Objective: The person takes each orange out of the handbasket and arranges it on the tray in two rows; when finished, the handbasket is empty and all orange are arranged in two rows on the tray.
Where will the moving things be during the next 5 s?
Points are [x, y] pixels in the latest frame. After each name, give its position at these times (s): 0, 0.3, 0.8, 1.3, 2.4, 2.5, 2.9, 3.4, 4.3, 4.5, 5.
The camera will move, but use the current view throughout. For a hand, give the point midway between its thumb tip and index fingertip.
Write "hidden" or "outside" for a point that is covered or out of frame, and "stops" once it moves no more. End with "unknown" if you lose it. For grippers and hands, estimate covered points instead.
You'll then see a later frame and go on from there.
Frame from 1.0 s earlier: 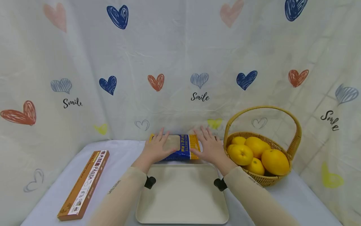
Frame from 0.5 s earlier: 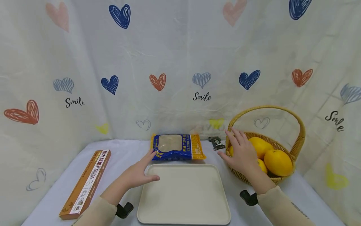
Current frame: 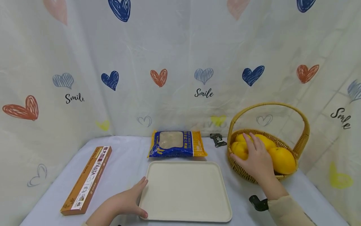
orange: [240, 150] [240, 150] [241, 152] [228, 147] [160, 159] [159, 159] [157, 161] stops
left hand: [153, 198] [149, 204] stops
right hand: [243, 145] [247, 146] [248, 150] [234, 148] [165, 157] [164, 158] [161, 159] [160, 158] [198, 141] [217, 141] [261, 133]

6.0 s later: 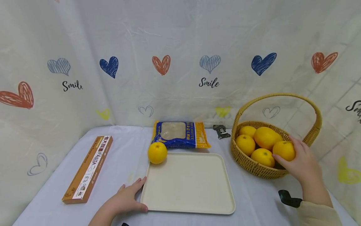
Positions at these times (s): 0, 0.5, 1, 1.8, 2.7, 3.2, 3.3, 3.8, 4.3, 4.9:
orange: [284, 152] [283, 149] [260, 137] [203, 140] [176, 152] stops
right hand: [287, 144] [287, 142] [264, 133] [206, 139] [179, 148] [178, 149] [179, 149] [179, 149] [200, 141] [246, 133]

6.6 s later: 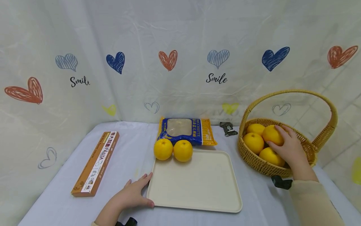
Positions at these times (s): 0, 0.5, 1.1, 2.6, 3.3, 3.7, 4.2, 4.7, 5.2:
orange: [273, 136] [274, 132] [260, 133] [237, 133] [228, 138] [222, 140] [213, 144] [205, 147] [203, 150]
right hand: [277, 132] [282, 130] [268, 134] [246, 130] [235, 136] [229, 140] [220, 140] [211, 146] [209, 150]

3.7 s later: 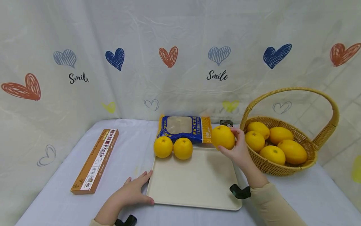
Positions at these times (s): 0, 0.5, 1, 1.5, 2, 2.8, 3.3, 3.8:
orange: [223, 138] [214, 142] [205, 145] [203, 149] stops
right hand: [230, 138] [220, 139] [211, 144] [209, 148] [209, 149] [230, 141] [262, 134] [258, 136]

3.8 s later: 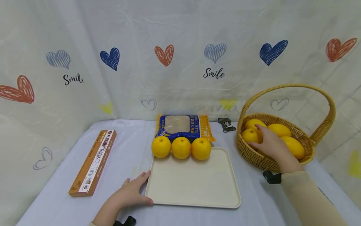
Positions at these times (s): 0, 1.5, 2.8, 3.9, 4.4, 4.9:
orange: [252, 137] [248, 130] [222, 149] stops
right hand: [256, 134] [253, 128] [228, 146] [228, 147] [236, 138] [269, 135]

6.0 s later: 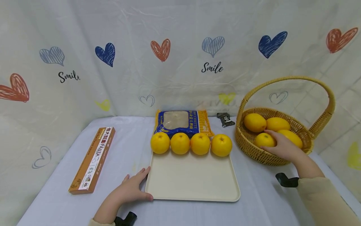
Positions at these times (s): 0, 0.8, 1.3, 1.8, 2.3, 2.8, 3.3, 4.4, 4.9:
orange: [265, 141] [250, 127] [188, 139] [160, 155] [161, 160] stops
right hand: [267, 139] [254, 125] [192, 136] [164, 153] [164, 157] [163, 160] [165, 159] [265, 129] [279, 131]

